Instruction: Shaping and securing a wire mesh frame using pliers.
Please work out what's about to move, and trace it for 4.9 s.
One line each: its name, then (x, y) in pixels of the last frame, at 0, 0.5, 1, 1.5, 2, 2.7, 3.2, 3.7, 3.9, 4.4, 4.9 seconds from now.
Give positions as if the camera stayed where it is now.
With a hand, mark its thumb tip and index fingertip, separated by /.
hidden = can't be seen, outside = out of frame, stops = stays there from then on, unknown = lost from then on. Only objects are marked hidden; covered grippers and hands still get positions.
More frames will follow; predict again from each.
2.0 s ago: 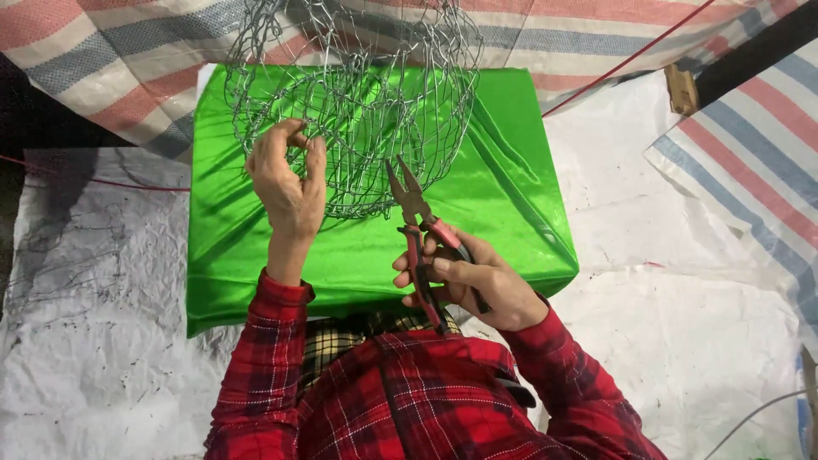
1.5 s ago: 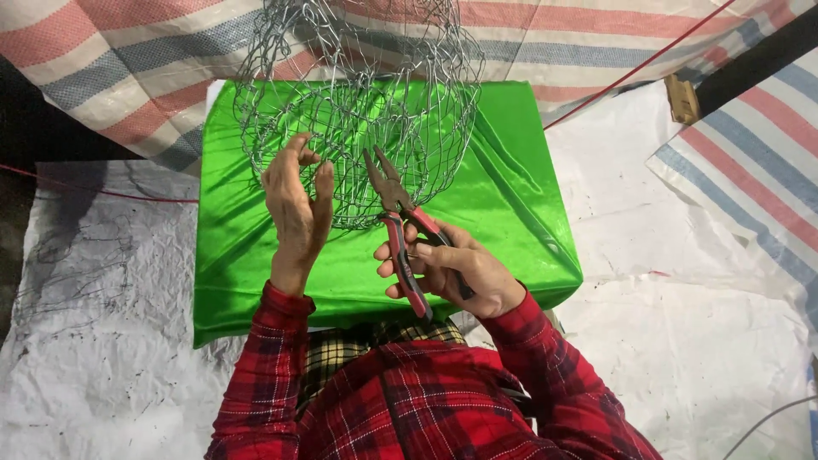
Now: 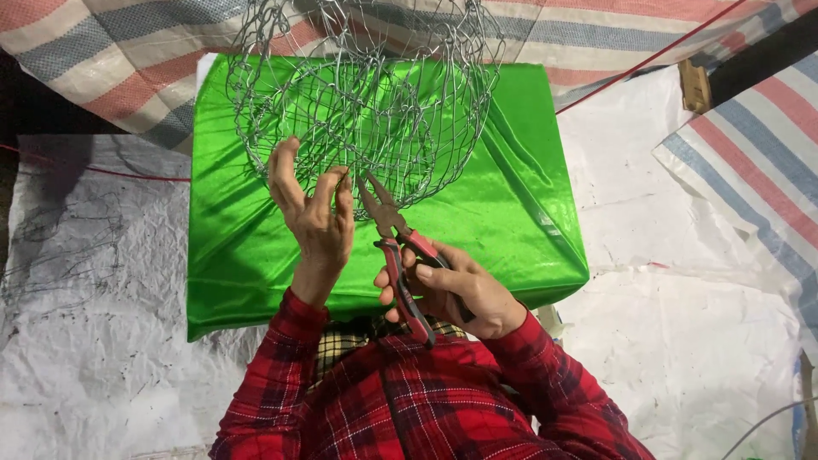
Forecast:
red and black pliers: (396, 238) (396, 230) (393, 234) (380, 237) (384, 232) (374, 250) (352, 244) (348, 236) stops
left hand: (346, 172)/(343, 171) (355, 178)/(346, 189) (353, 173)/(346, 182) (328, 189)/(324, 194) (343, 187)/(333, 195) (320, 195)/(316, 195) (303, 189)/(304, 187) (314, 188)/(310, 189) (312, 185)/(311, 183) (311, 186)/(312, 190) (315, 186)/(315, 193)
right hand: (419, 265)/(406, 260) (415, 248)/(408, 248) (413, 257)/(406, 256) (405, 259)/(392, 256) (397, 250)/(393, 249) (396, 268)/(385, 265) (371, 256)/(362, 257) (365, 246)/(355, 247) (365, 247)/(354, 246) (364, 249)/(357, 246) (368, 249)/(364, 247)

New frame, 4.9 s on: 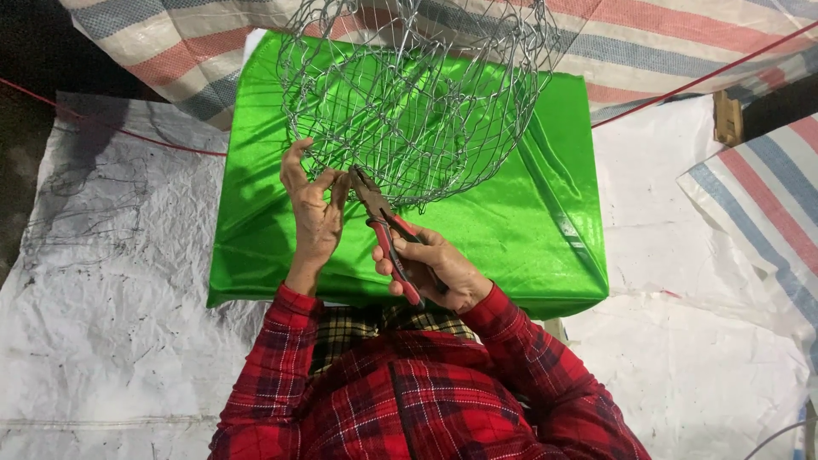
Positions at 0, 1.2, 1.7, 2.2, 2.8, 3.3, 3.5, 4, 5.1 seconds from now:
red and black pliers: (385, 222) (361, 214) (363, 223) (420, 247) (409, 235) (403, 229) (404, 229) (408, 232) (545, 184)
left hand: (351, 170)/(349, 176) (330, 163)/(334, 164) (332, 159)/(335, 162) (344, 189)/(346, 183) (354, 187)/(360, 177) (368, 189)/(372, 179) (368, 188)/(371, 181) (372, 189)/(374, 182) (314, 106)/(299, 82)
right hand: (397, 239)/(393, 236) (378, 231)/(368, 231) (373, 241)/(370, 242) (434, 263)/(426, 261) (424, 251)/(416, 250) (415, 246)/(409, 245) (414, 246)/(410, 244) (419, 253)/(418, 251) (531, 217)/(532, 189)

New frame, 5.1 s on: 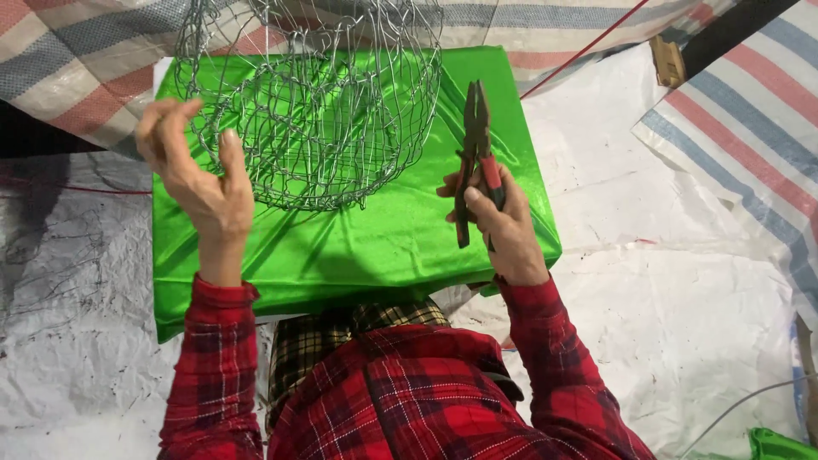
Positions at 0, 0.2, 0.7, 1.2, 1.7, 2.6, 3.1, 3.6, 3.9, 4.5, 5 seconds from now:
red and black pliers: (477, 160) (479, 130) (442, 204) (437, 218) (421, 220) (419, 212) (417, 215) (420, 212) (420, 210) (422, 211) (456, 205)
wire mesh frame: (309, 87) (315, 84) (318, 83) (332, 83) stops
left hand: (228, 126)/(205, 104) (238, 99)/(201, 62) (241, 69)/(224, 74) (295, 128)/(270, 103) (371, 136)/(341, 115) (406, 110)/(379, 99) (409, 108)/(381, 97) (410, 109)/(381, 99) (407, 110)/(381, 99) (407, 109)/(380, 99) (371, 98)/(352, 86)
right hand: (468, 195)/(467, 167) (465, 165)/(471, 157) (452, 240)/(438, 216) (455, 244)/(431, 221) (436, 249)/(416, 233) (424, 236)/(409, 214) (424, 238)/(410, 215) (426, 236)/(411, 215) (425, 233)/(409, 213) (422, 236)/(411, 218) (460, 232)/(447, 194)

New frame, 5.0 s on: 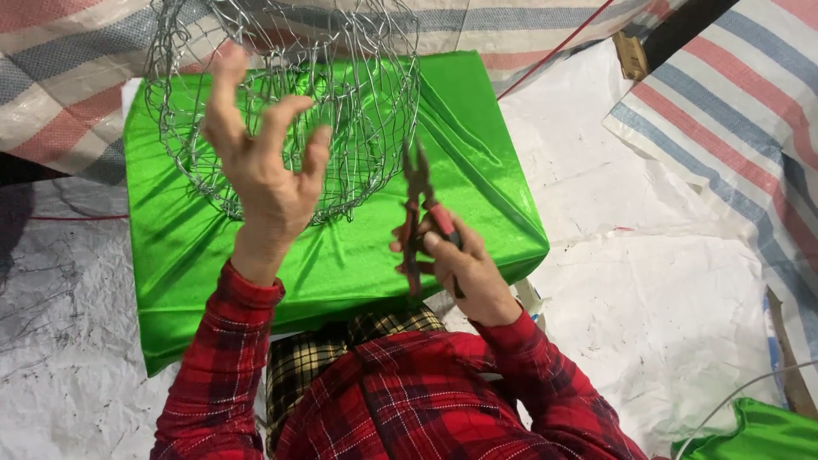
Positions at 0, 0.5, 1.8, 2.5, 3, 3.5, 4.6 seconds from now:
red and black pliers: (423, 211) (452, 96) outside (475, 93) (384, 232) (376, 218) (381, 208)
wire mesh frame: (282, 98) (278, 97) (309, 82) (274, 90) (263, 87) (278, 83) (280, 76)
left hand: (322, 115)/(302, 103) (138, 53)/(138, 53) (193, 109)/(174, 113) (183, 132)/(189, 156) (211, 136)/(213, 151) (289, 177)/(264, 160) (329, 166)/(326, 154)
right hand: (429, 238)/(413, 201) (433, 113)/(443, 107) (441, 0)/outside (466, 128)/(467, 116) (399, 260)/(384, 247) (390, 246)/(379, 233) (394, 229)/(383, 222)

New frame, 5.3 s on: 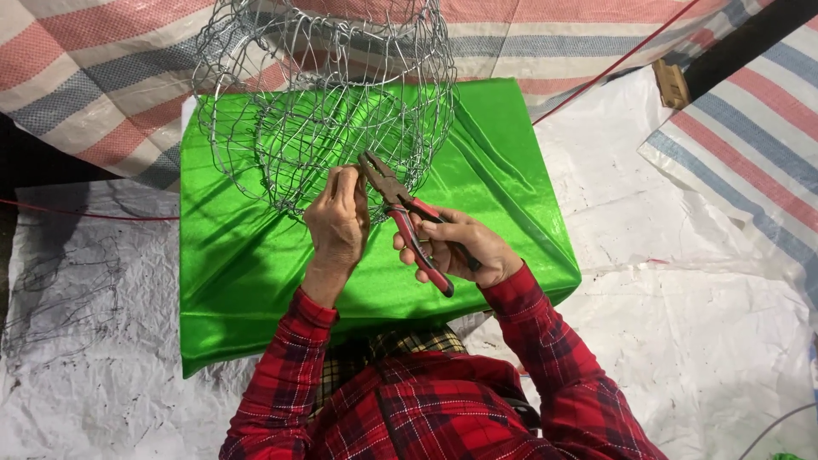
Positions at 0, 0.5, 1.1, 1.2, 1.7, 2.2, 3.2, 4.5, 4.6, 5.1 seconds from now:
red and black pliers: (406, 208) (403, 210) (399, 208) (400, 207) (400, 208) (399, 208) (408, 219) (389, 188) (386, 186) (382, 188)
wire mesh frame: (326, 98) (321, 104) (315, 111) (314, 110) (320, 111) (317, 111) (313, 109) (309, 99) stops
left hand: (363, 175)/(362, 175) (356, 177)/(359, 173) (346, 188)/(338, 177) (349, 185)/(345, 182) (351, 183)/(349, 202) (349, 183)/(349, 204) (343, 179)/(345, 188) (336, 177)/(337, 189) (337, 176)/(337, 190) (342, 173)/(338, 187)
right hand: (427, 222)/(416, 223) (429, 220)/(416, 223) (427, 216)/(413, 220) (430, 215)/(415, 220) (429, 211)/(415, 218) (418, 216)/(409, 217) (425, 238)/(417, 234) (410, 215)/(410, 210) (407, 213)/(406, 207) (397, 214)/(399, 207)

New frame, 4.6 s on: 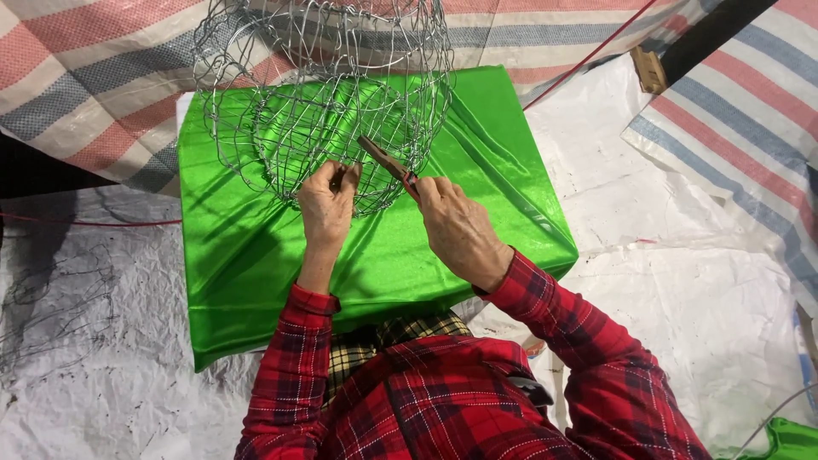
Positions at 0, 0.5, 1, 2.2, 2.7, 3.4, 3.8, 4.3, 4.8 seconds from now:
red and black pliers: (405, 176) (401, 179) (401, 180) (410, 168) (409, 165) (413, 166) (428, 169) (412, 219) (357, 231)
left hand: (354, 169)/(354, 183) (359, 165)/(354, 180) (360, 165)/(355, 180) (363, 165)/(354, 189) (364, 164)/(353, 188) (363, 164)/(353, 186) (360, 164)/(356, 181) (328, 192)/(321, 174) (296, 184)/(298, 179)
right hand: (427, 202)/(425, 196) (417, 204)/(418, 197) (410, 210)/(414, 198) (423, 198)/(426, 187) (422, 195)/(426, 185) (422, 196)/(425, 185) (433, 202)/(436, 191) (407, 250)/(403, 244) (372, 250)/(363, 249)

